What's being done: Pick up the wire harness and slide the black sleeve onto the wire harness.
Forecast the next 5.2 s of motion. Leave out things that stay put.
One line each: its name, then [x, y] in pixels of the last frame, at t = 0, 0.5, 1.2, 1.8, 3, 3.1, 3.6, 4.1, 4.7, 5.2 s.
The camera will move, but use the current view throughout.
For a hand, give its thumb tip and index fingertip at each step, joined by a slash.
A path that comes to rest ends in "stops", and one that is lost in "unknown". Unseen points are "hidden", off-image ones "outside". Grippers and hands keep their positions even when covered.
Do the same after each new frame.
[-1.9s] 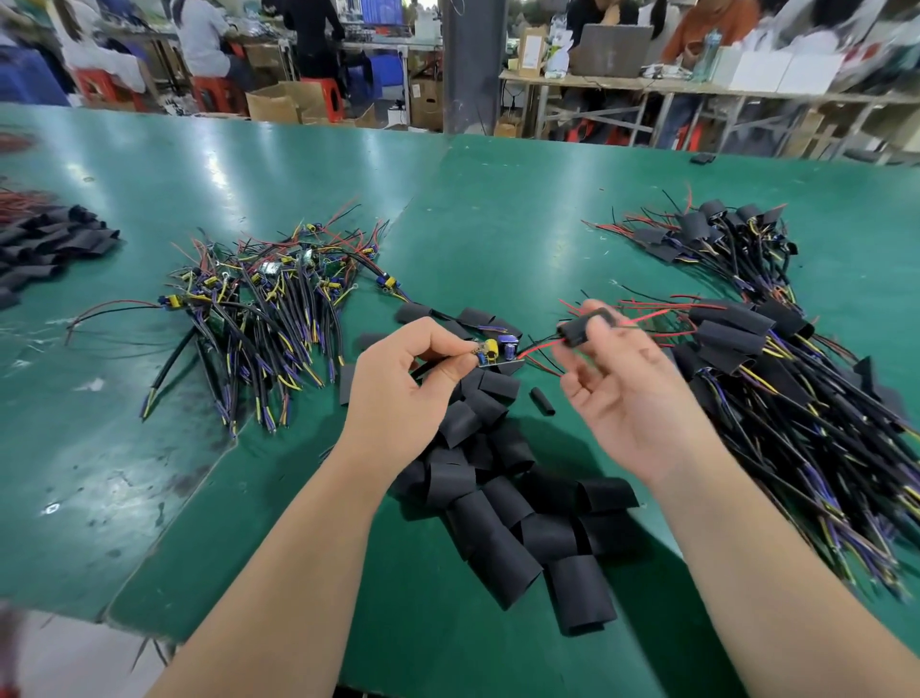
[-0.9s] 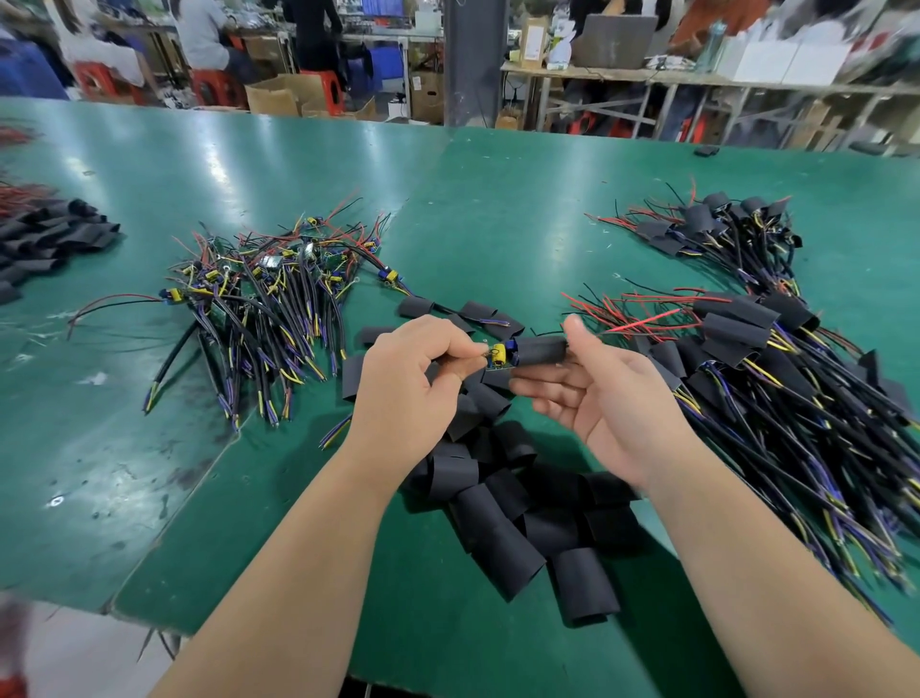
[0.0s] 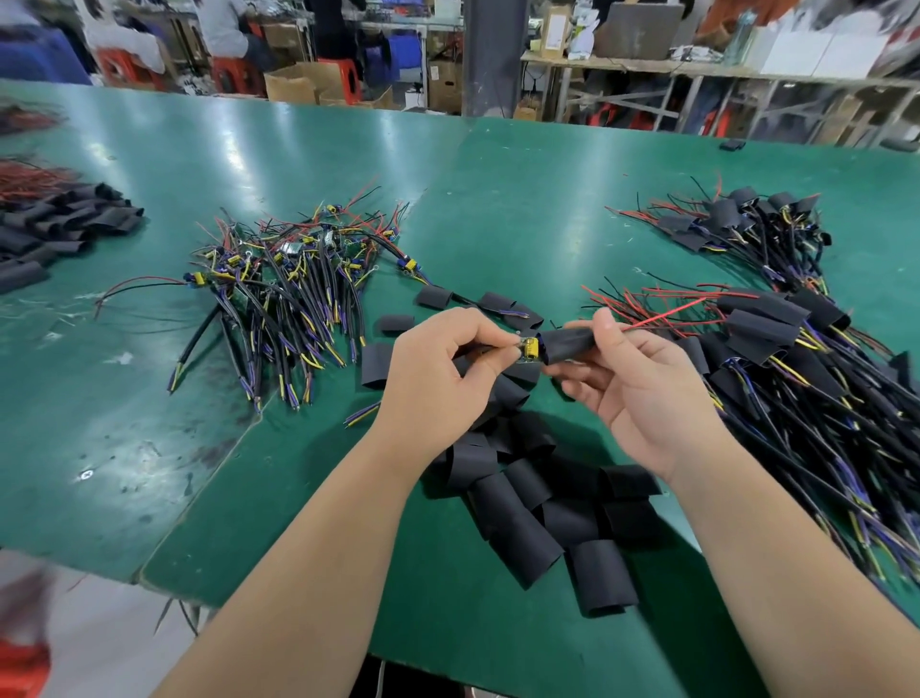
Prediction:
wire harness with small circuit board: [535, 347] [535, 353] [538, 351] [537, 345] [536, 353] [534, 353] [520, 354] [516, 345] [533, 362] [529, 351]
black sleeve: [566, 343] [569, 339] [565, 340] [559, 332] [558, 343] [555, 345] [541, 347] [540, 342] [560, 360] [553, 347]
left hand: [507, 347]/[511, 345] [519, 361]/[515, 342] [518, 363]/[526, 350] [528, 359]/[522, 353] [525, 359]/[520, 358] [521, 359]/[515, 361] [508, 348]/[512, 353] [504, 338]/[514, 344] [517, 356]/[523, 372] [517, 346]/[518, 356]
right hand: [596, 318]/[563, 333] [598, 321]/[586, 316] [600, 330]/[587, 346] [588, 327]/[555, 309] [569, 353]/[565, 327] [564, 355]/[560, 332] [581, 347]/[554, 298] [573, 345]/[542, 313] [529, 393]/[535, 352] [585, 338]/[554, 315]

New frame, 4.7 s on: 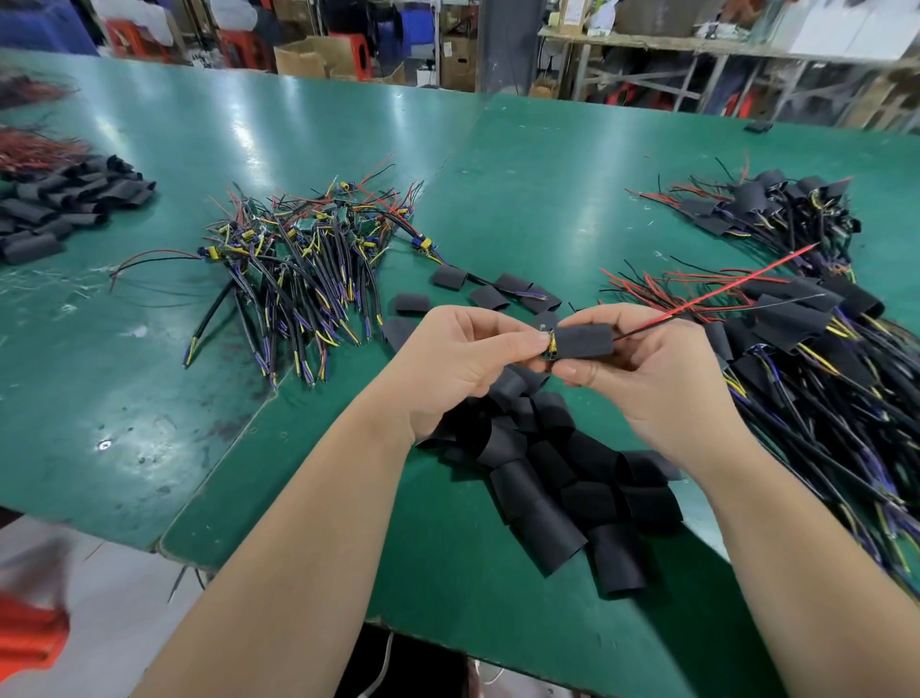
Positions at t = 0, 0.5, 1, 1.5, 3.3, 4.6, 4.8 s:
wire harness with small circuit board: [556, 343] [553, 331] [556, 331] [555, 333] [789, 315] hidden hidden
black sleeve: [584, 341] [578, 326] [568, 325] [561, 332] [789, 312] hidden hidden
wire harness with small circuit board: hidden hidden hidden hidden hidden [325, 224] [376, 66]
left hand: [539, 336]/[546, 351] [541, 326]/[542, 335] [539, 349]/[532, 330] [536, 342]/[523, 328] [403, 321]/[379, 293] [313, 253]/[331, 266] [341, 243]/[357, 249]
right hand: [550, 374]/[558, 332] [612, 318]/[580, 294] [595, 315]/[563, 300] [590, 320]/[567, 312] [775, 288]/[789, 282] [660, 326]/[645, 329] [646, 330]/[633, 333]

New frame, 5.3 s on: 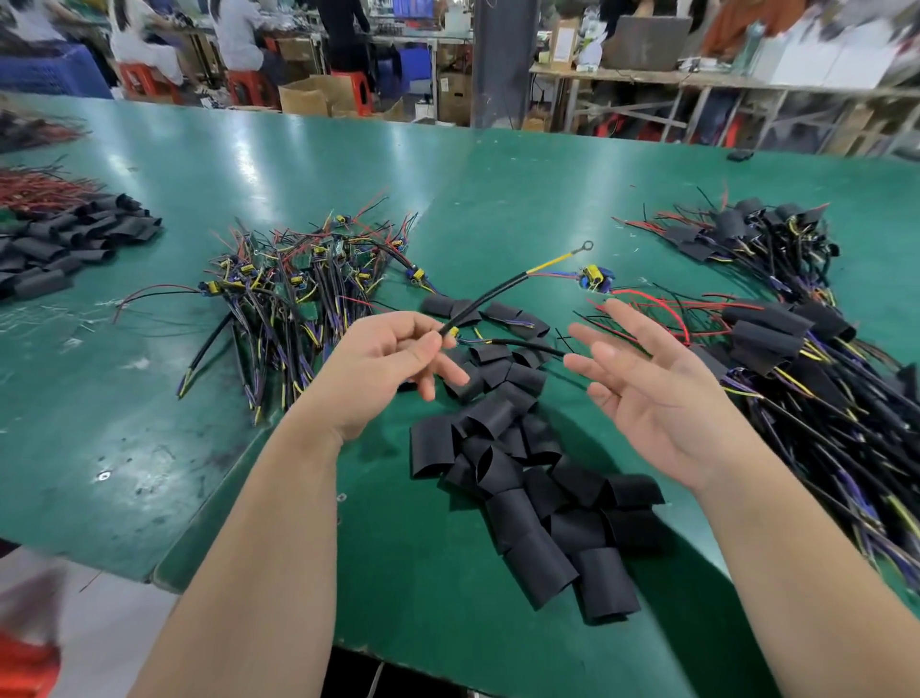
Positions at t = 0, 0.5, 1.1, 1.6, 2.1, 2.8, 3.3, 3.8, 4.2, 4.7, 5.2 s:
wire harness with small circuit board: [595, 279] [660, 326] [642, 336] [620, 340] [516, 317] [450, 310] [447, 297] [471, 309] [485, 319] [467, 308] [478, 312]
black sleeve: [433, 446] [433, 446] [433, 446] [433, 446] [433, 446] [427, 408] [620, 332] [662, 320] [678, 320] [670, 328] [679, 318]
wire harness with small circuit board: [451, 331] [452, 334] [388, 236] [307, 327] stops
left hand: [432, 339]/[448, 353] [440, 317]/[457, 300] [389, 230]/[386, 224] [484, 308]/[477, 284] [483, 306]/[483, 312] [402, 317]/[415, 318] [396, 312]/[410, 309] [423, 315]/[436, 317] [430, 325]/[446, 317] [417, 308]/[428, 311] [426, 314]/[437, 316]
right hand: [601, 352]/[600, 300] [638, 315]/[636, 317] [626, 332]/[623, 321] [612, 339]/[611, 330] [545, 396]/[539, 386] [427, 418]/[452, 402] [641, 326]/[629, 326] [680, 322]/[647, 327] [692, 314]/[654, 319] [676, 319]/[652, 332] [696, 315]/[652, 313]

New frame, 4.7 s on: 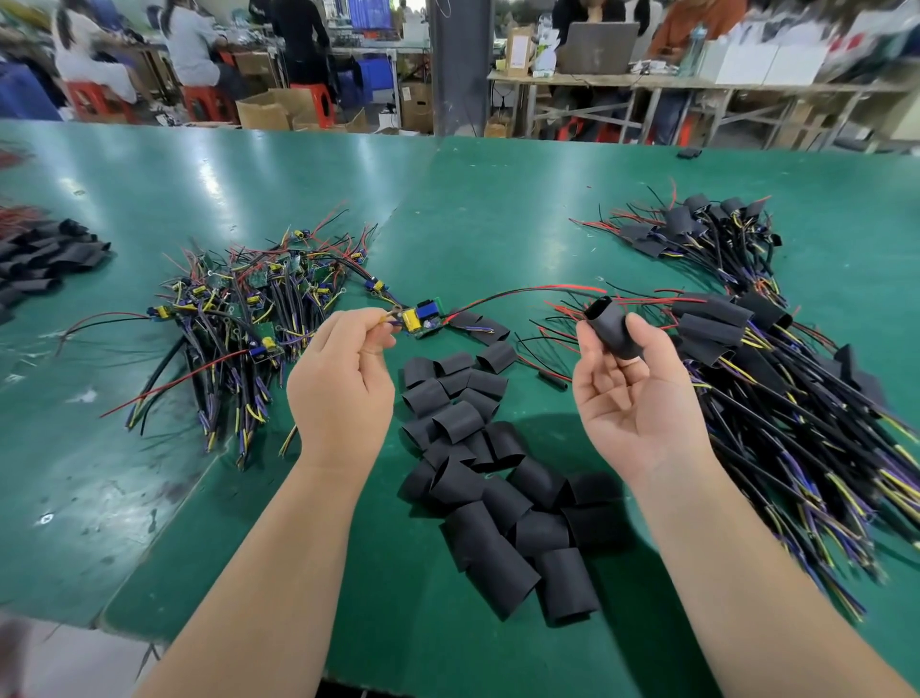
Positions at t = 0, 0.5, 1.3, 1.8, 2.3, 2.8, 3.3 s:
wire harness with small circuit board: [420, 318] [431, 322] [423, 319] [436, 324] [444, 330] [491, 357] [490, 342]
black sleeve: [614, 327] [618, 316] [622, 330] [622, 331] [630, 329] [573, 332] [542, 343]
left hand: [369, 321]/[381, 324] [379, 327]/[391, 328] [374, 325]/[389, 322] [384, 326]/[396, 331] [393, 333]/[406, 338] [446, 356]/[454, 362] [439, 341]/[460, 348]
right hand: [619, 317]/[601, 330] [635, 312]/[597, 313] [626, 320]/[609, 335] [628, 317]/[599, 327] [629, 314]/[613, 328] [575, 337]/[568, 319] [543, 357]/[536, 322]

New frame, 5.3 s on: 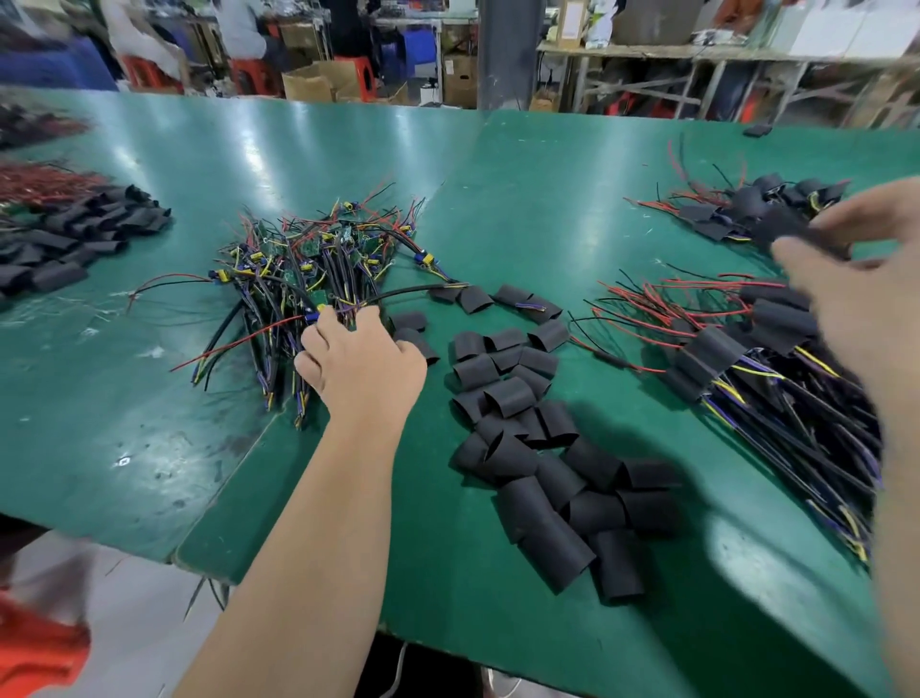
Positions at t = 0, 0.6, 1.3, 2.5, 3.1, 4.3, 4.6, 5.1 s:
wire harness with small circuit board: [315, 317] [318, 313] [365, 319] [561, 320] [598, 308] [543, 310] [471, 283] [512, 305]
black sleeve: [510, 459] [510, 459] [510, 459] [510, 459] [510, 459] [510, 459] [513, 446] [645, 353]
left hand: [391, 343]/[371, 315] [387, 318]/[364, 330] [380, 331]/[400, 311] [543, 297]/[572, 327] [538, 338]/[568, 364] [506, 326]/[519, 339] [442, 301]/[451, 306] [471, 319]/[477, 327]
right hand: [777, 233]/[798, 220] [672, 333]/[661, 319] [648, 340]/[635, 330] [565, 362]/[552, 346] [620, 312]/[612, 273] [564, 345]/[587, 313] [494, 468]/[500, 436] [603, 338]/[686, 358]

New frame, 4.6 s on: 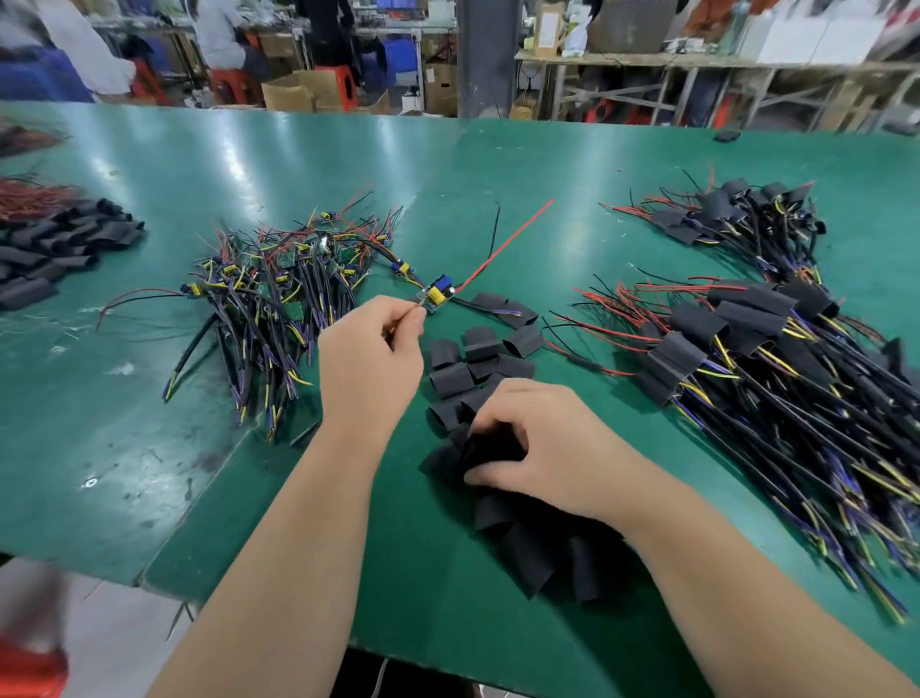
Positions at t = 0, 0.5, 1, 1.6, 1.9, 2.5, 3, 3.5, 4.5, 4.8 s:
wire harness with small circuit board: [438, 292] [478, 315] [496, 333] [499, 339] [483, 330] [478, 325] [483, 326] [518, 318] [523, 332] [521, 330]
black sleeve: [486, 452] [610, 357] [678, 290] [671, 275] [673, 270] [683, 268] [658, 277] [562, 311] [545, 327] [538, 327]
left hand: [413, 310]/[423, 315] [442, 328]/[449, 335] [461, 338]/[474, 340] [468, 337]/[482, 347] [449, 336]/[464, 338] [447, 331]/[461, 341] [448, 335]/[461, 342] [495, 335]/[498, 345] [501, 347]/[509, 345] [506, 334]/[509, 344]
right hand: [468, 475]/[473, 442] [571, 343]/[648, 362] [700, 285]/[691, 281] [700, 262]/[671, 263] [698, 254]/[658, 250] [707, 254]/[674, 241] [669, 281]/[679, 251] [564, 325]/[570, 291] [549, 329]/[538, 318] [549, 322]/[540, 322]

